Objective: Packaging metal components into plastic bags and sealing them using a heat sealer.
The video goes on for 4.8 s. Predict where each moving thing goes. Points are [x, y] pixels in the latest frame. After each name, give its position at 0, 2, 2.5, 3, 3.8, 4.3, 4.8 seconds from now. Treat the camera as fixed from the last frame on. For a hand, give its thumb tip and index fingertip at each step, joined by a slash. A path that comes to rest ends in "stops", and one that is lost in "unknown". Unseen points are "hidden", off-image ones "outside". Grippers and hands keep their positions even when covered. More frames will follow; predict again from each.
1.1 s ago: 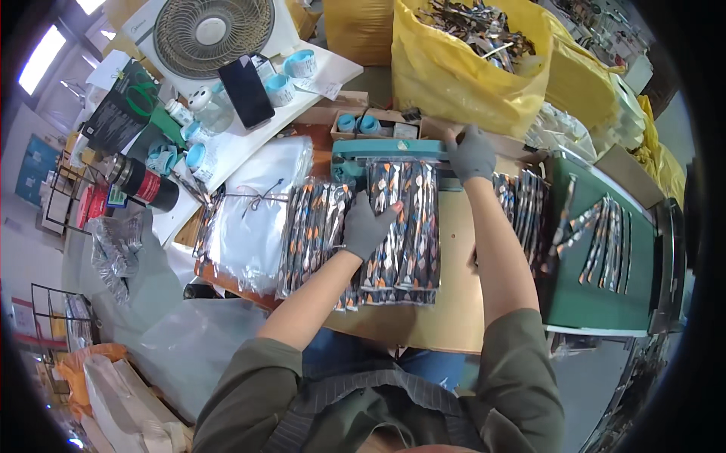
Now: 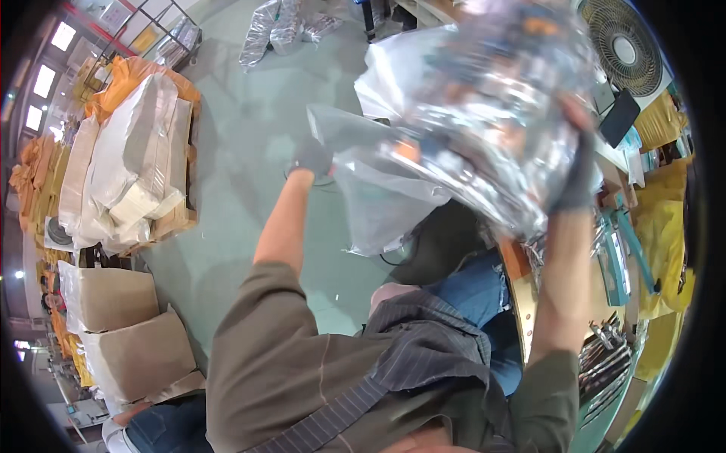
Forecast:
large translucent plastic bag: [380, 193] [387, 235] [406, 193] [406, 185] stops
clear pack of patterned sticks: [493, 119] [389, 237] hidden hidden hidden hidden hidden
bundle of patterned wrapped sticks: [604, 357] [604, 357] [604, 357] [593, 352] [625, 349] [559, 369] [530, 352]
left hand: [337, 146]/[324, 151] [310, 220]/[317, 248] [322, 136]/[318, 150] [574, 269]/[580, 258] [598, 362]/[618, 327] [567, 354]/[573, 350] [555, 195]/[546, 184]
right hand: [572, 121]/[550, 105] [417, 232]/[408, 218] [515, 197]/[523, 166] [604, 348]/[603, 367] [601, 361]/[616, 341] [591, 341]/[599, 317] [570, 310]/[563, 299]

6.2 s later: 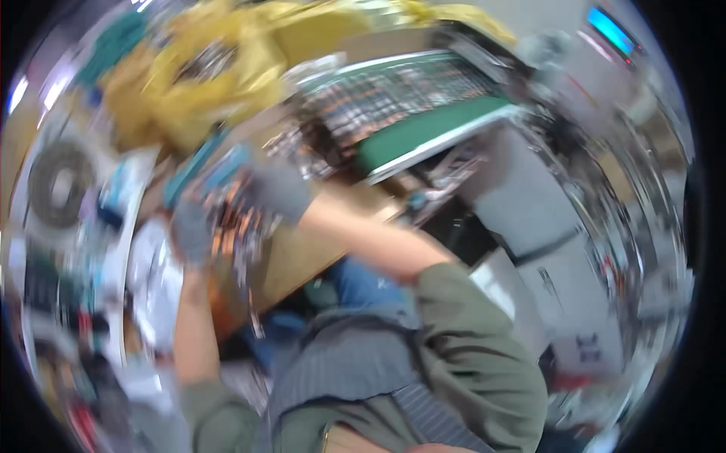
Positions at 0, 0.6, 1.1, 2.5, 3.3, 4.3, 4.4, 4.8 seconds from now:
teal heat sealer: [204, 176] [204, 176] [204, 176] [204, 176] [204, 176] [197, 185] [182, 185] [202, 194]
bundle of patterned wrapped sticks: [236, 221] [213, 222] [206, 244] [195, 266] [179, 264] [232, 232] [226, 218] [225, 219]
small clear plastic bag: [236, 221] [226, 217] [218, 234] [207, 261] [184, 260] [230, 228] [225, 215] [224, 217]
left hand: [214, 208]/[215, 208] [189, 190]/[190, 194] [196, 197]/[197, 200] [177, 260]/[173, 261] [187, 238]/[158, 202] [231, 218]/[233, 217] [218, 200]/[224, 205] [216, 204]/[221, 206]
right hand: [248, 198]/[247, 188] [248, 144]/[255, 146] [267, 315]/[266, 299] [231, 191]/[236, 186] [214, 186]/[228, 187] [217, 125]/[225, 118] [175, 132]/[182, 121] [225, 143]/[230, 140]

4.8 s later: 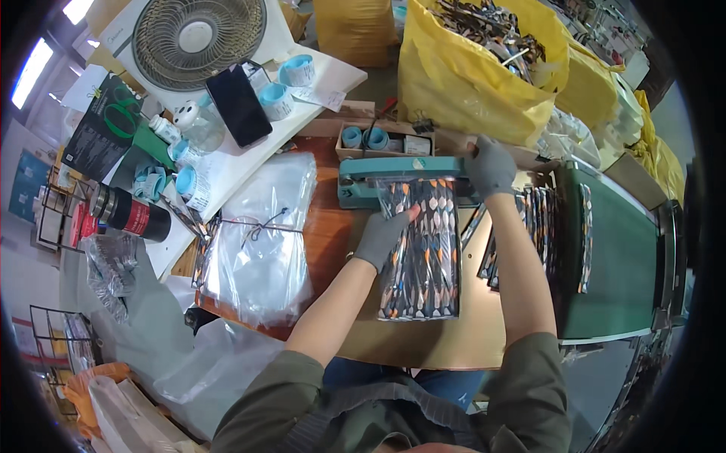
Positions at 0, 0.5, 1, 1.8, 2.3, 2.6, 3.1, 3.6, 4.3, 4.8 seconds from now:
teal heat sealer: [403, 174] [394, 173] [411, 171] [411, 171] [411, 171] [394, 174] [371, 170] stops
bundle of patterned wrapped sticks: [420, 249] [408, 248] [356, 262] stops
bundle of patterned wrapped sticks: [531, 232] [531, 232] [531, 232] [531, 232] [526, 244] [527, 234] [518, 237] [432, 281] [415, 371] [392, 418]
small clear plastic bag: [420, 246] [408, 245] [356, 262] stops
small clear plastic bag: hidden hidden [257, 297] [367, 417] [394, 333] [361, 266] [417, 258] [390, 290] [390, 290] [349, 327]
left hand: [416, 209]/[414, 209] [405, 214]/[403, 212] [267, 277]/[260, 271] [407, 331]/[406, 329] [412, 289]/[416, 260] [414, 253]/[404, 238] [455, 247]/[441, 233] [438, 272]/[436, 253] [429, 367]/[441, 311] [399, 354]/[410, 321]
right hand: [473, 146]/[480, 147] [466, 156]/[480, 151] [487, 261]/[494, 249] [428, 310]/[424, 312] [495, 211]/[510, 179] [432, 199]/[460, 167] [543, 201]/[556, 212] [443, 260]/[436, 246] [408, 356]/[450, 276] [418, 340]/[395, 319]

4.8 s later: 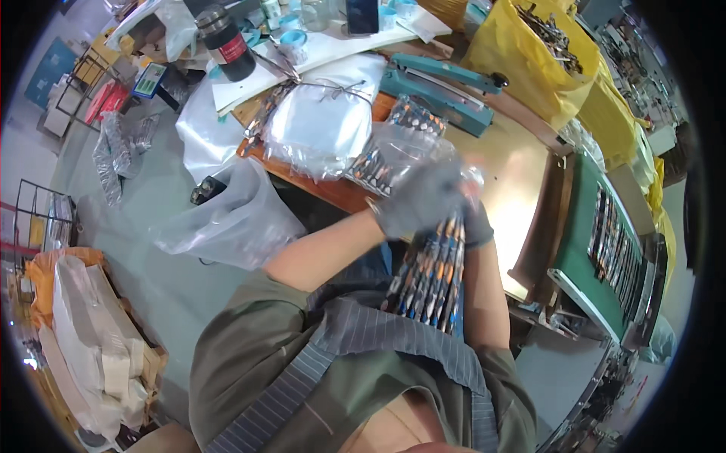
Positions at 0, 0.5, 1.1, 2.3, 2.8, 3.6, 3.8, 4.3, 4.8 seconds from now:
large translucent plastic bag: [238, 221] [238, 221] [238, 221] [238, 221] [238, 221] [238, 221] [238, 221] [238, 221] [252, 240]
bundle of patterned wrapped sticks: [397, 145] [397, 145] [397, 145] [397, 145] [397, 145] [397, 145] [397, 145] [384, 183] [177, 169]
bundle of patterned wrapped sticks: [433, 266] [429, 264] [509, 178] [433, 155] [421, 132] [434, 127] [447, 126] [385, 166] [165, 164]
small clear plastic bag: [397, 145] [397, 145] [397, 145] [397, 145] [397, 145] [397, 145] [397, 145] [383, 183] [177, 169]
small clear plastic bag: [420, 159] [422, 240] [502, 175] [433, 153] [421, 131] [434, 126] [446, 124] [385, 164] [165, 164]
left hand: [459, 186]/[468, 166] [443, 278]/[420, 266] [495, 119]/[485, 120] [442, 135]/[436, 133] [413, 127]/[389, 113] [429, 123]/[425, 112] [429, 134]/[428, 113] [380, 158]/[373, 148] [175, 237]/[181, 245]
right hand: [466, 193]/[446, 178] [448, 265]/[452, 258] [561, 176]/[561, 175] [501, 69]/[513, 75] [482, 92]/[487, 98] [466, 112]/[476, 114] [467, 120]/[464, 108] [406, 186]/[393, 170] [196, 197]/[196, 163]

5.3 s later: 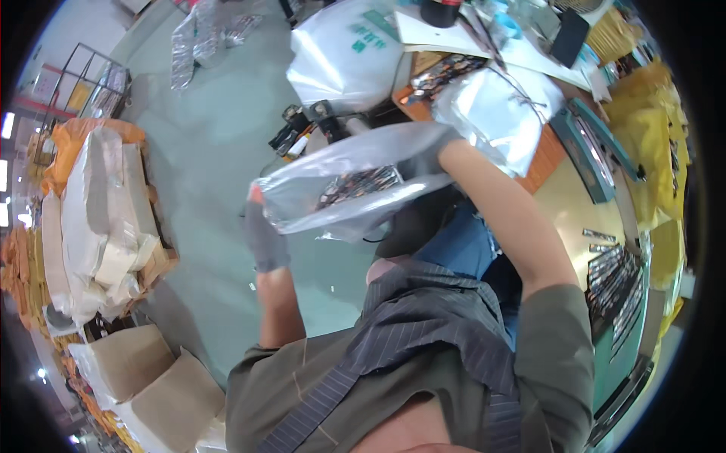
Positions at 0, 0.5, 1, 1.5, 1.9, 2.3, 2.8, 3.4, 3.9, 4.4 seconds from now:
large translucent plastic bag: [352, 183] [408, 176] stops
bundle of patterned wrapped sticks: [613, 283] [613, 283] [601, 252] [593, 255] [620, 255] [562, 302] [536, 295] [544, 311] [529, 295] [630, 267]
small clear plastic bag: hidden hidden hidden hidden hidden hidden [512, 124] [572, 229] [539, 291] [623, 253]
left hand: [263, 184]/[280, 186] [292, 140]/[277, 130] [595, 230]/[591, 205] [610, 237]/[596, 233] [607, 267]/[617, 228] [570, 284]/[570, 275] [512, 118]/[501, 114] [593, 207]/[577, 212] [524, 319]/[513, 307] [641, 228]/[637, 220]
right hand: [392, 151]/[393, 153] [567, 203]/[589, 189] [613, 246]/[624, 258] [609, 245]/[600, 249] [617, 277]/[633, 245] [601, 265]/[595, 233] [576, 247]/[565, 222] [586, 268]/[578, 236] [527, 310]/[522, 304] [645, 262]/[651, 247]

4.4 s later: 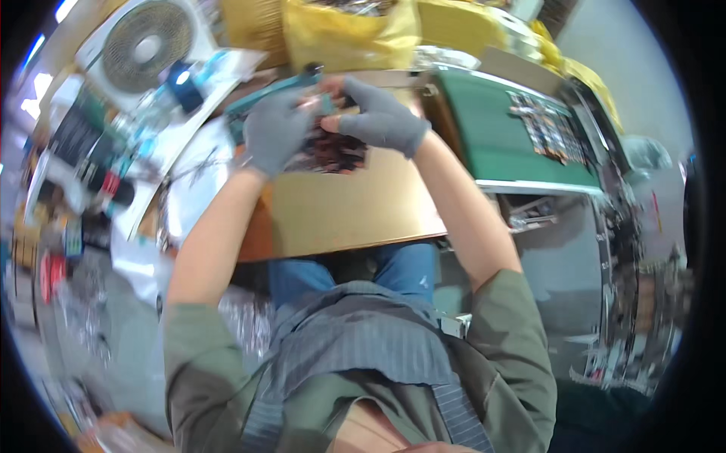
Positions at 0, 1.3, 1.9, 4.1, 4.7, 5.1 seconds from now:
teal heat sealer: [261, 99] [261, 99] [278, 111] stops
bundle of patterned wrapped sticks: [327, 145] [302, 169] [294, 164] [279, 176] stops
small clear plastic bag: [327, 142] [308, 171] [297, 166] [279, 175] stops
patterned stick wrapper: hidden hidden hidden [312, 189] [290, 196] [350, 221]
patterned stick wrapper: hidden hidden hidden [349, 189] [320, 210] [360, 189]
pale bare chopsticks: hidden hidden hidden [363, 150] [443, 99] [395, 134]
left hand: [310, 108]/[309, 108] [312, 151]/[304, 129] [281, 132]/[281, 138] [324, 229]/[332, 245] [302, 227]/[307, 244] [329, 237]/[331, 250]
right hand: [340, 113]/[342, 92] [313, 103]/[332, 110] [310, 79]/[319, 77] [354, 165]/[352, 179] [454, 75]/[435, 89] [389, 144]/[382, 150]

